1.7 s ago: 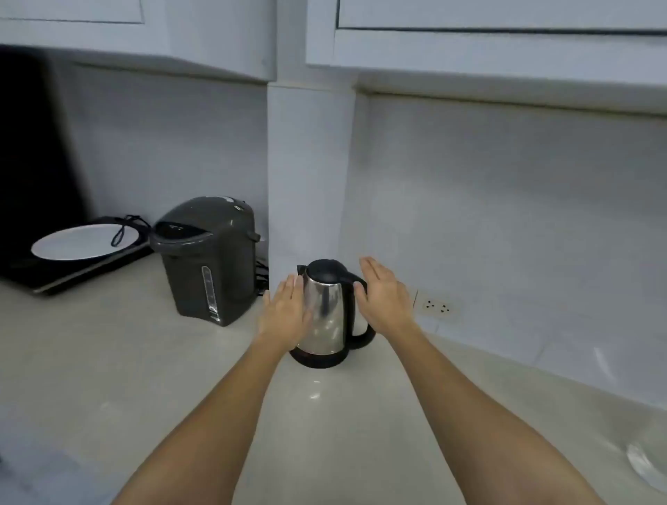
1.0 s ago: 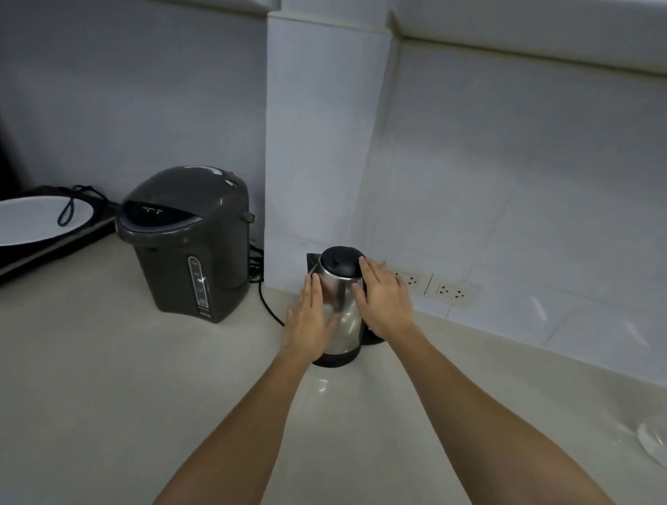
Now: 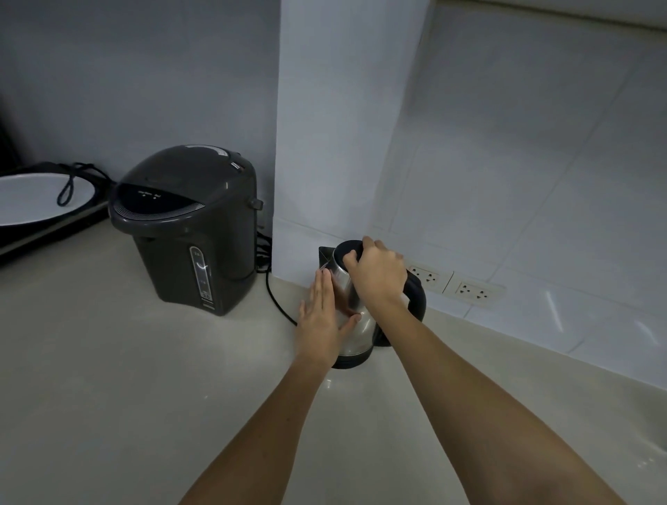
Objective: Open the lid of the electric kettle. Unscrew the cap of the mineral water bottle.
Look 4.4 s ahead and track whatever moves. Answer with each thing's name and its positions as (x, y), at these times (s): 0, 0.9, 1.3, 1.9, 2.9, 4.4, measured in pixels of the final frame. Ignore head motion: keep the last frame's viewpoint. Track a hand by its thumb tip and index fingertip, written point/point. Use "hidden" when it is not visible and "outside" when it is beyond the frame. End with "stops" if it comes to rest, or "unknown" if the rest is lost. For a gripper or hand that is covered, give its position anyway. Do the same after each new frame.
stainless steel electric kettle with black lid and handle: (351, 306) (355, 306) (353, 306) (353, 306) (527, 361) (588, 437)
left hand: (359, 313)/(320, 270) (360, 316)/(322, 268) (357, 319)/(322, 269) (356, 321)/(324, 267) (558, 395)/(518, 324) (616, 474)/(583, 401)
right hand: (358, 248)/(368, 249) (442, 270)/(433, 257) (404, 310)/(423, 285) (411, 304)/(420, 292) (633, 380)/(638, 364) outside

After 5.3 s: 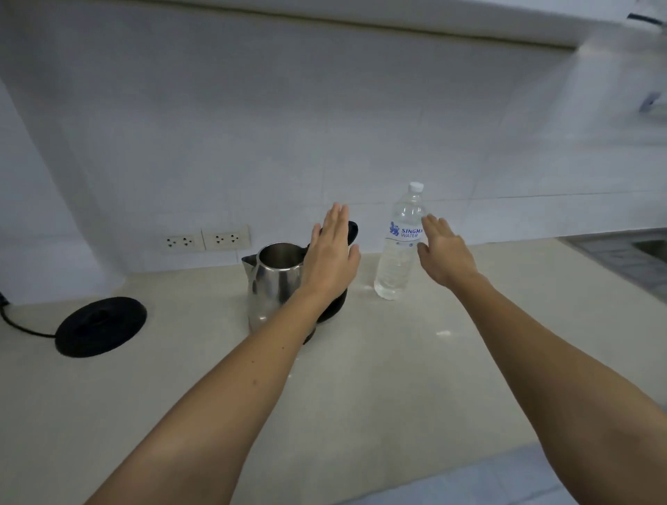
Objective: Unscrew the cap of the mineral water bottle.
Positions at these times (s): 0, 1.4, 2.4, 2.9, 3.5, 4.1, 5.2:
clear Singha water bottle: (401, 245) (409, 243) (407, 299) (300, 347) (264, 343) stops
small white bottle cap: (416, 186) (420, 191) (419, 224) (304, 264) (246, 268) stops
left hand: (350, 241)/(339, 204) (431, 246)/(388, 222) (435, 297)/(398, 267) (329, 346)/(281, 312) (291, 358)/(235, 322) (288, 375)/(235, 335) (277, 375)/(214, 318)
right hand: (423, 243)/(425, 217) (414, 193)/(419, 191) (405, 231)/(419, 231) (285, 276)/(303, 271) (225, 273)/(258, 265) (239, 278)/(255, 268) (255, 286)/(219, 261)

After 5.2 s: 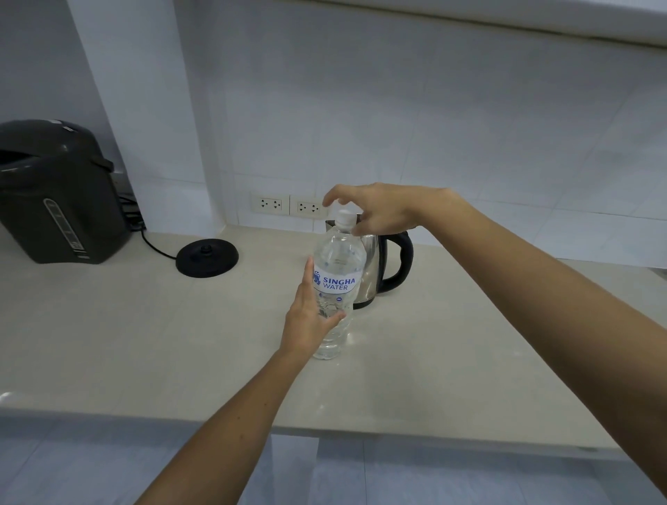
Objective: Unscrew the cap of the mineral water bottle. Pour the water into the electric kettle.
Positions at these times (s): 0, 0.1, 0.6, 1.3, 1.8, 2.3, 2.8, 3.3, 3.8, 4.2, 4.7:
clear Singha water bottle: (337, 288) (336, 288) (337, 289) (335, 289) (336, 286) (333, 283) (323, 271) (285, 232) (272, 220) (270, 200) (267, 192)
small white bottle cap: (346, 217) (345, 215) (346, 201) (425, 328) (427, 343) stops
left hand: (345, 314)/(306, 256) (345, 313)/(307, 255) (345, 314)/(305, 255) (344, 314)/(303, 259) (363, 315)/(308, 275) (362, 286)/(308, 271) (350, 280)/(295, 251) (299, 253)/(291, 200) (280, 238)/(291, 188) (273, 218)/(295, 172) (271, 214)/(295, 164)
right hand: (349, 230)/(324, 207) (332, 225)/(331, 202) (347, 209)/(336, 196) (420, 328)/(427, 336) (430, 340)/(429, 351) (419, 318)/(419, 296) (406, 243)/(405, 209) (395, 230)/(401, 204) (398, 234)/(399, 203) stops

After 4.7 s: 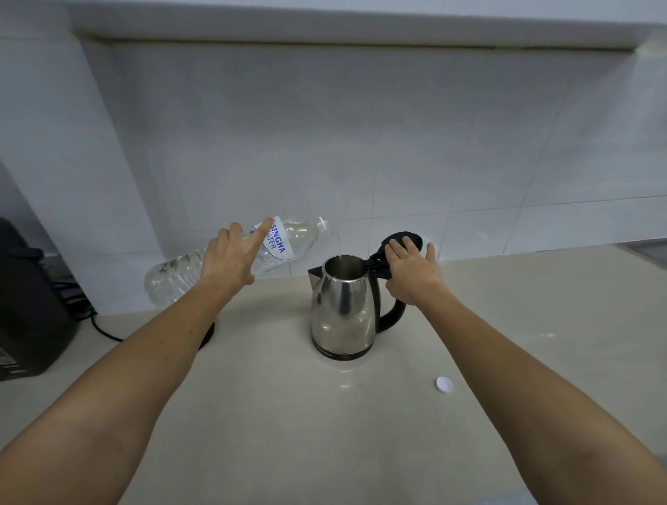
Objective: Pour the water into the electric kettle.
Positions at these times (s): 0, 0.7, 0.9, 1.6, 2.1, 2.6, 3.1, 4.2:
clear Singha water bottle: (238, 256) (232, 250) (231, 249) (226, 242) (224, 240) (226, 242) (222, 237) (236, 259)
left hand: (246, 278)/(263, 219) (241, 269)/(263, 209) (239, 267)/(262, 207) (237, 265)/(259, 203) (234, 262)/(257, 199) (233, 264)/(259, 201) (232, 264)/(260, 198) (242, 280)/(269, 220)

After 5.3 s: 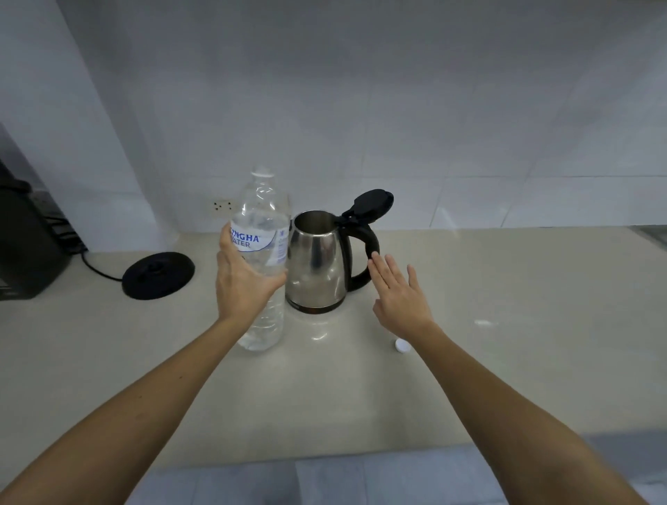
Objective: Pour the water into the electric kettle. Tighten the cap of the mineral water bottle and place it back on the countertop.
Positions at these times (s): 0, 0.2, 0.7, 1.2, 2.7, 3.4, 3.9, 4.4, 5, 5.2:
clear Singha water bottle: (261, 260) (280, 276) (286, 294) (280, 309) (274, 309) (276, 311) (276, 312) (272, 312) (276, 311) (293, 307)
small white bottle cap: (403, 345) (395, 333) (370, 299) (337, 256) (259, 233) (264, 236) (266, 235) (269, 234) (273, 235) (301, 228)
left hand: (290, 269)/(227, 223) (310, 287)/(249, 242) (320, 307)/(252, 270) (317, 319)/(247, 282) (299, 317)/(245, 258) (298, 318)/(244, 261) (300, 317)/(243, 261) (286, 344)/(243, 282) (286, 355)/(268, 324) (301, 351)/(285, 317)
right hand: (381, 298)/(373, 259) (386, 336)/(384, 304) (406, 356)/(397, 344) (329, 258)/(333, 250) (254, 240)/(285, 237) (261, 238)/(279, 226) (249, 223)/(288, 221) (244, 252)/(278, 240) (252, 238)/(270, 242) (281, 231)/(293, 234)

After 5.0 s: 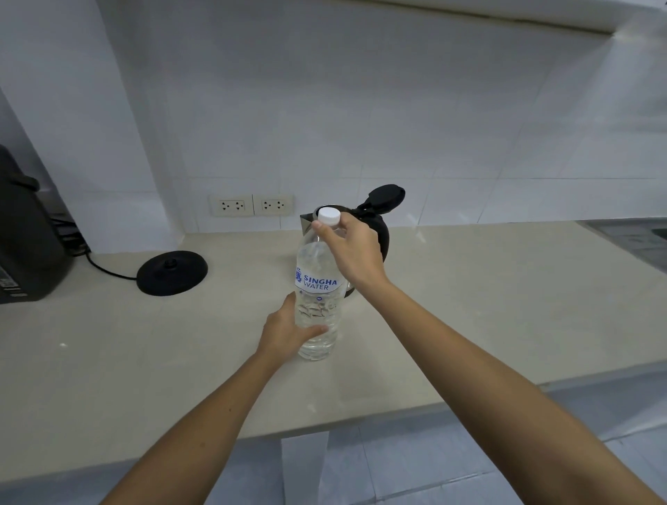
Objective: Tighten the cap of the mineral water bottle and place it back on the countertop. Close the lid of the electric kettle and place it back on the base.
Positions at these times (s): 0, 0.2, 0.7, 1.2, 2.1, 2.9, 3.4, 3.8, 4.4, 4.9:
stainless steel electric kettle with black lid and handle: (344, 250) (344, 250) (344, 250) (344, 250) (344, 250) (364, 237) (352, 237) (342, 242) stops
clear Singha water bottle: (320, 287) (335, 283) (425, 233) (454, 218) (449, 214) stops
small white bottle cap: (329, 216) (351, 210) (444, 161) (473, 162) (468, 165) stops
left hand: (327, 327)/(305, 303) (341, 323)/(321, 296) (429, 266)/(410, 244) (451, 246)/(439, 234) (445, 242)/(427, 232) (344, 243)/(322, 221) (352, 253)/(320, 225) (352, 253)/(309, 223) (346, 258)/(304, 227) (344, 258)/(303, 228)
right hand: (312, 218)/(319, 224) (336, 212)/(338, 217) (433, 166)/(429, 166) (465, 168)/(459, 166) (460, 174)/(465, 158) (394, 189)/(394, 178) (346, 177)/(350, 162) (317, 203)/(320, 185) (324, 196)/(335, 203) (332, 203)/(340, 212)

